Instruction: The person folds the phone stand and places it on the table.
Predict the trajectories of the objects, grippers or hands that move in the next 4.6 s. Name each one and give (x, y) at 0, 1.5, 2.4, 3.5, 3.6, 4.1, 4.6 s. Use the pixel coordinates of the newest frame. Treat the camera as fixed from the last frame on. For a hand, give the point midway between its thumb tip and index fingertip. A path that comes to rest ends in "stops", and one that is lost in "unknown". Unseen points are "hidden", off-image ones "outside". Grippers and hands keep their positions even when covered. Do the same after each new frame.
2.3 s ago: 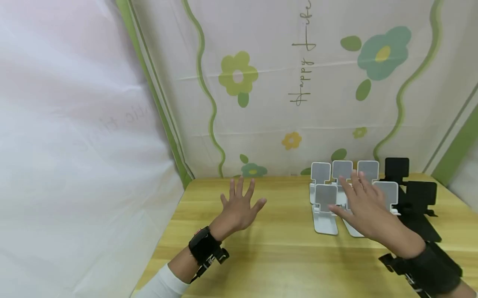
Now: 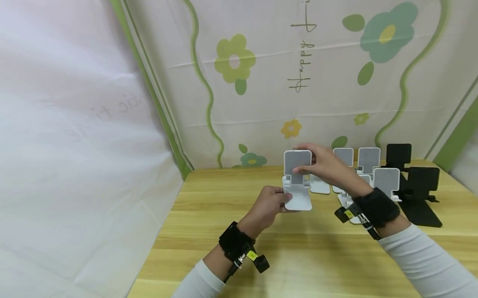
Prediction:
white folding phone stand: (297, 180) (299, 180) (296, 181) (283, 179) (284, 180) (290, 181) (290, 182)
left hand: (294, 195) (295, 193) (292, 192) (281, 181) stops
right hand: (294, 160) (294, 164) (296, 161) (287, 191) (289, 183) (297, 171) (299, 173)

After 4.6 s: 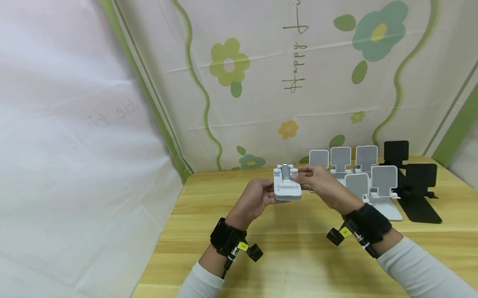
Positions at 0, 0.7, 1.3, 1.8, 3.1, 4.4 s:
white folding phone stand: (287, 182) (286, 183) (285, 178) (288, 179) (197, 187) (197, 197)
white folding phone stand: (358, 192) (358, 192) (358, 192) (358, 192) (354, 198) (345, 196)
left hand: (279, 180) (282, 185) (292, 193) (292, 194) (200, 199) (211, 186)
right hand: (295, 173) (295, 175) (295, 176) (294, 179) (346, 177) (344, 176)

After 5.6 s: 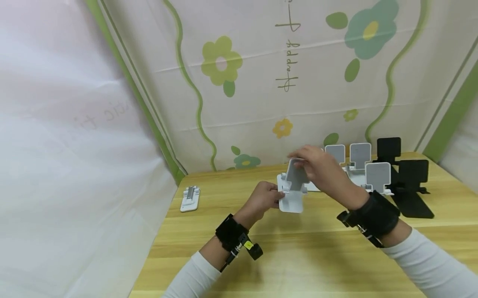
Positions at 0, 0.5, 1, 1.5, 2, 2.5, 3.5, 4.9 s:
white folding phone stand: (292, 187) (292, 176) (293, 178) (295, 177) (289, 179) (279, 172) (284, 172) (284, 178)
left hand: (287, 195) (288, 190) (289, 191) (290, 192) (285, 191) (277, 176) (278, 175) (281, 177)
right hand: (293, 161) (291, 162) (292, 163) (294, 160) (289, 160) (283, 176) (293, 167) (292, 178)

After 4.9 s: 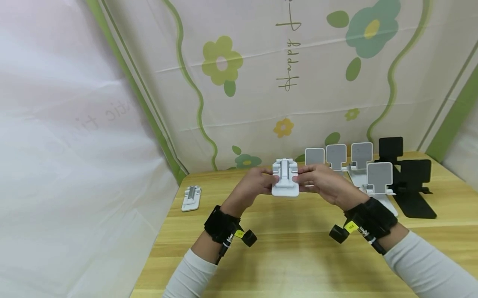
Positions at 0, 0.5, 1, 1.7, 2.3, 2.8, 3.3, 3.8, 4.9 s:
white folding phone stand: (285, 178) (284, 176) (274, 177) (225, 183) (217, 194) (216, 197) (215, 197) (211, 199) (211, 199)
white folding phone stand: (380, 189) (380, 189) (380, 189) (380, 189) (377, 190) (378, 191) (377, 190) (355, 183) (298, 182)
left hand: (281, 177) (292, 185) (276, 186) (228, 192) (219, 200) (218, 203) (216, 204) (235, 187) (293, 193)
right hand: (293, 177) (291, 181) (295, 174) (359, 165) (368, 167) (370, 168) (371, 168) (355, 163) (299, 156)

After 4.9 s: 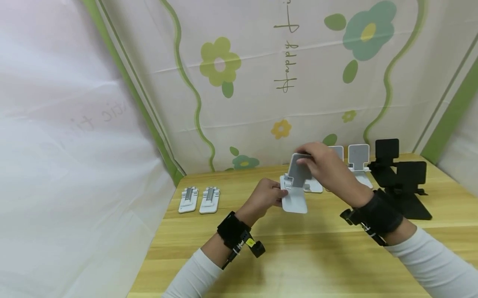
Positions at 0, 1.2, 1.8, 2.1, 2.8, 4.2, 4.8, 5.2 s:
white folding phone stand: (297, 184) (298, 180) (293, 180) (292, 180) (277, 175) (282, 175) stops
left hand: (291, 194) (293, 193) (289, 193) (288, 191) (274, 176) (276, 176) (276, 170) (278, 176)
right hand: (297, 158) (295, 164) (294, 155) (294, 157) (281, 177) (287, 171) stops

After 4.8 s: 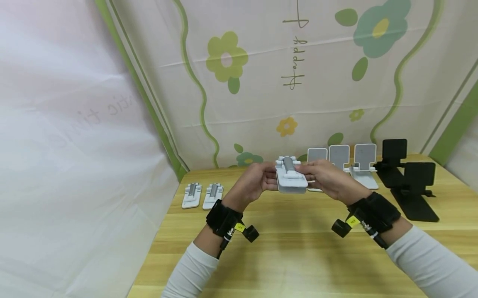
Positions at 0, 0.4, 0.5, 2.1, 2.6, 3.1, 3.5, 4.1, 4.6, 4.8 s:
white folding phone stand: (291, 174) (290, 176) (290, 176) (242, 178) (234, 191) (235, 195) stops
black folding phone stand: (417, 191) (417, 191) (417, 191) (417, 191) (413, 190) (410, 190) (410, 190) (371, 175) (316, 169) (309, 176)
left hand: (282, 168) (284, 174) (284, 174) (246, 187) (236, 199) (237, 203) (237, 201) (254, 180) (295, 193) (300, 196)
right hand: (295, 170) (295, 171) (295, 172) (380, 156) unknown

